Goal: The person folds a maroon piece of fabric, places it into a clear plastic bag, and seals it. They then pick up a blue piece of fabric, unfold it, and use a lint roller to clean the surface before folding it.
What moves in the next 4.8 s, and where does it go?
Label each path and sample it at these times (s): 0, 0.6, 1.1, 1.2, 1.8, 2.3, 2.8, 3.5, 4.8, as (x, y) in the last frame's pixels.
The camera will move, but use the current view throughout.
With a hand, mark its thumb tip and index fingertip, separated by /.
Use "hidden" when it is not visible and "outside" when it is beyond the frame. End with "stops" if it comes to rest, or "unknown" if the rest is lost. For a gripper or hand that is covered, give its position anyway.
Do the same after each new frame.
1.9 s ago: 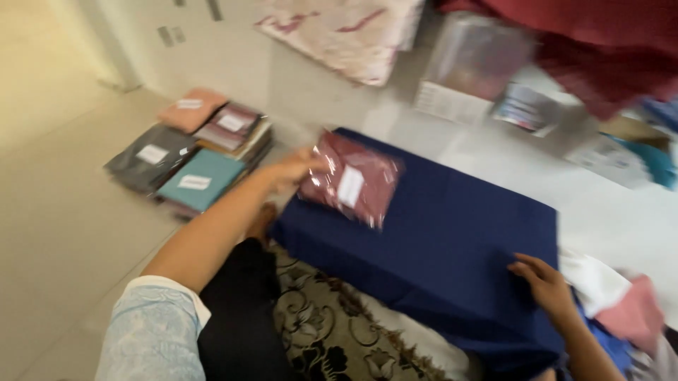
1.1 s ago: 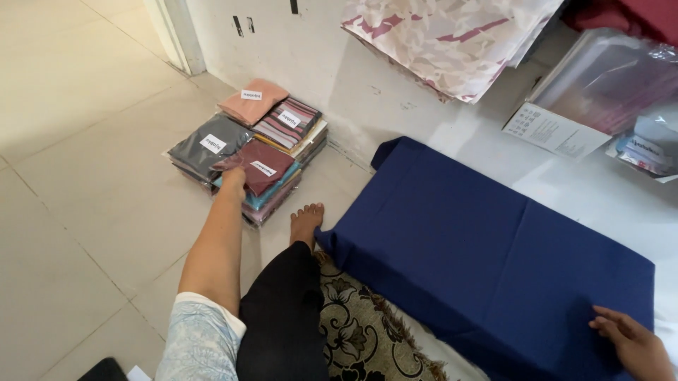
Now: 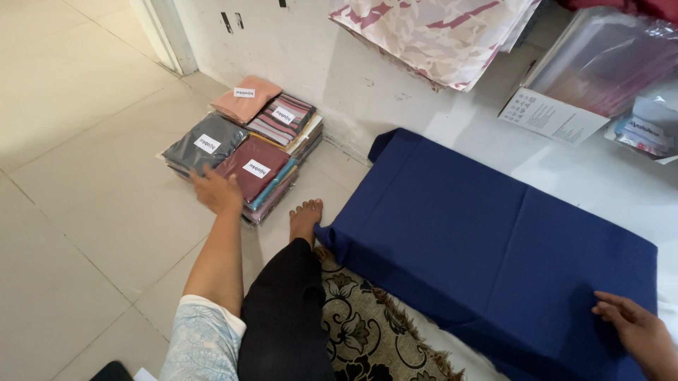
left hand: (232, 176)/(206, 166) (260, 198)/(267, 176) (260, 203)/(257, 191) (263, 211)/(257, 189) (255, 201)/(255, 185) (260, 203)/(255, 201) (260, 203)/(258, 199) (256, 207)/(251, 204) (475, 230)/(512, 247)
right hand: (607, 305)/(601, 301) (605, 305)/(601, 300) (605, 303)/(600, 298) (605, 303)/(600, 298) (604, 305)/(596, 298) (603, 305)/(598, 299) (603, 305)/(595, 299) (606, 308)/(599, 302) outside

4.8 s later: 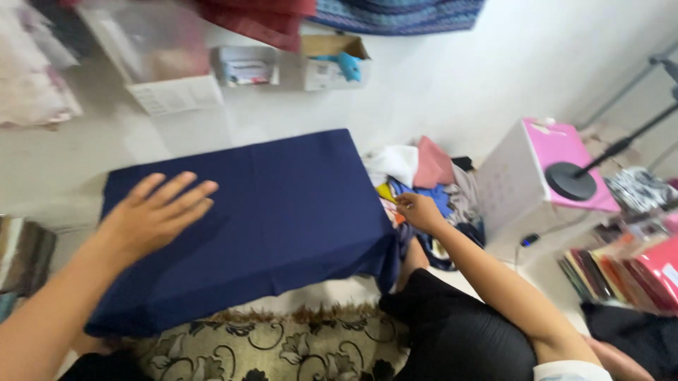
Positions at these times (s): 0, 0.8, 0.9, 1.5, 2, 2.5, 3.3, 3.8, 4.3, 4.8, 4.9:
light blue fabric: (426, 198) (426, 198) (426, 198) (426, 198) (426, 198) (414, 183) (437, 174) (456, 194) (267, 333) (274, 293) (273, 297)
left hand: (180, 206)/(210, 196) (242, 241)/(250, 210) (242, 244)/(251, 211) (239, 254)/(248, 224) (237, 256)/(247, 230) (238, 255)/(248, 230) (246, 252)/(260, 227) (279, 207)/(281, 194) (286, 207)/(282, 191) (225, 205)/(225, 195) (232, 210)/(230, 198)
right hand: (399, 209)/(398, 202) (427, 235)/(424, 233) (423, 223)/(421, 221) (427, 210)/(433, 197) (419, 200)/(424, 198) (419, 200)/(426, 204) (470, 161)/(466, 161) (464, 73)/(460, 71) (297, 181)/(295, 179) (308, 154)/(305, 156) (307, 158)/(303, 161)

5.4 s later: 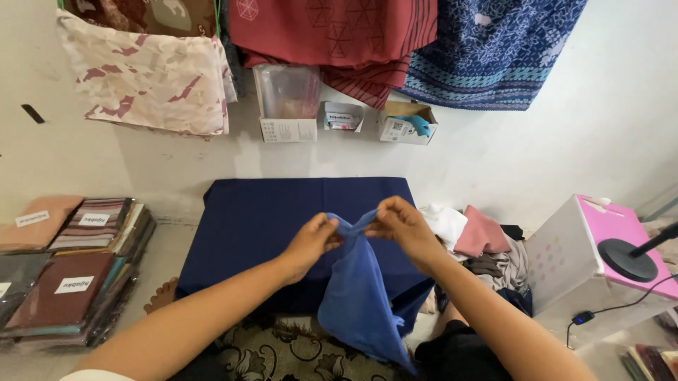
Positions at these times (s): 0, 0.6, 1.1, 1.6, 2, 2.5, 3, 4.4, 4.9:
light blue fabric: (358, 291) (343, 258) (331, 302) (302, 301) (317, 296) (317, 294) (297, 278) (317, 295) (324, 271)
left hand: (334, 221)/(338, 227) (135, 195)/(141, 199) unknown
right hand: (384, 209)/(382, 211) (569, 228)/(564, 225) (613, 265)/(611, 263) (581, 217)/(578, 214) (427, 194)/(424, 192) (350, 214)/(349, 207) (372, 278)/(369, 270) (417, 238)/(414, 215) (454, 247)/(447, 239)

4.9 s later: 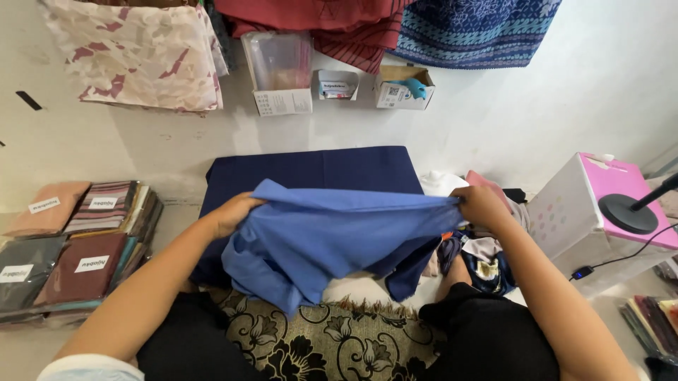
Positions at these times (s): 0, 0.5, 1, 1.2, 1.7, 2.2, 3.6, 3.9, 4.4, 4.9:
light blue fabric: (328, 235) (330, 237) (330, 258) (330, 265) (322, 251) (284, 244) (313, 255) (319, 253) (327, 218) (305, 215)
left hand: (266, 205)/(271, 199) (265, 216)/(272, 209) (266, 225)/(270, 222) (255, 265)/(251, 256) (292, 218)/(300, 208) (251, 157)/(274, 162) (227, 226)/(219, 217) (220, 198)/(214, 209) (129, 104)/(134, 107) (197, 149)/(194, 151)
right hand: (458, 206)/(451, 199) (462, 178)/(458, 178) (442, 221)/(441, 222) (442, 202)/(446, 208) (410, 196)/(415, 203) (342, 285)/(325, 240) (440, 186)/(448, 168) (466, 177)/(474, 168) (533, 104)/(529, 103) (407, 133)/(411, 137)

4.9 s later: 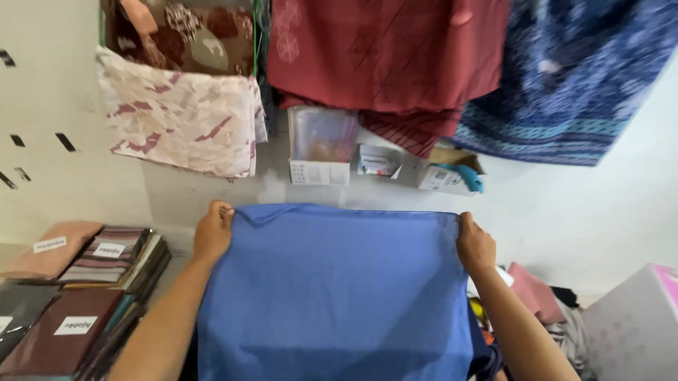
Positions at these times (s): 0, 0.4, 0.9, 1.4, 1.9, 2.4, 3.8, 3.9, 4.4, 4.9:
light blue fabric: (334, 296) (342, 309) (341, 318) (341, 321) (340, 316) (333, 326) (339, 320) stops
teal lint roller: (467, 176) (467, 176) (467, 176) (467, 176) (467, 176) (467, 176) (467, 176) (467, 176) (519, 156) (350, 304)
left hand: (232, 211)/(228, 212) (244, 236)/(241, 235) (244, 236)/(243, 240) (249, 243)/(238, 247) (238, 301)/(220, 302) (212, 339)/(209, 344) (228, 287)/(226, 287) (241, 286)/(240, 282) (242, 303)/(243, 290) (246, 296)/(248, 284)
right hand: (461, 220)/(465, 225) (436, 241)/(442, 242) (437, 234)/(442, 238) (438, 244)/(449, 245) (461, 308)/(470, 300) (490, 379)/(473, 370) (482, 173)/(493, 175) (457, 172)/(482, 166) (512, 204)/(541, 184) (377, 314)/(364, 297)

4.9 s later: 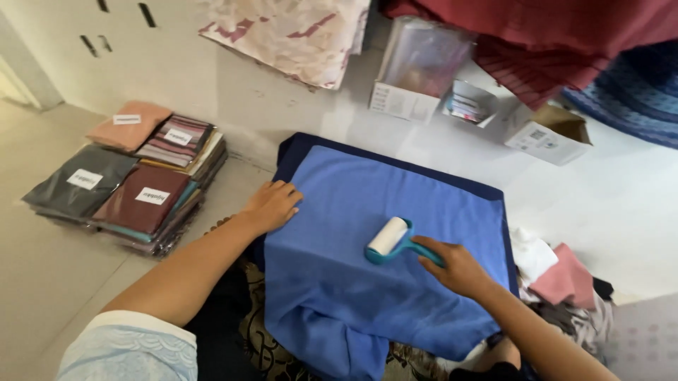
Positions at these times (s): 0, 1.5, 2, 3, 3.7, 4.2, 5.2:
teal lint roller: (398, 242) (344, 157) (407, 245) (441, 228) (457, 185) (487, 277) (498, 232)
left hand: (295, 210)/(298, 199) (312, 212)/(305, 192) (311, 214)/(305, 191) (313, 212)/(308, 189) (310, 214)/(306, 191) stops
right hand: (423, 259)/(413, 240) (355, 173)/(357, 162) (427, 243)/(423, 237) (461, 228)/(458, 222) (469, 197)/(471, 193) (504, 270)/(503, 267) (516, 235)/(516, 240)

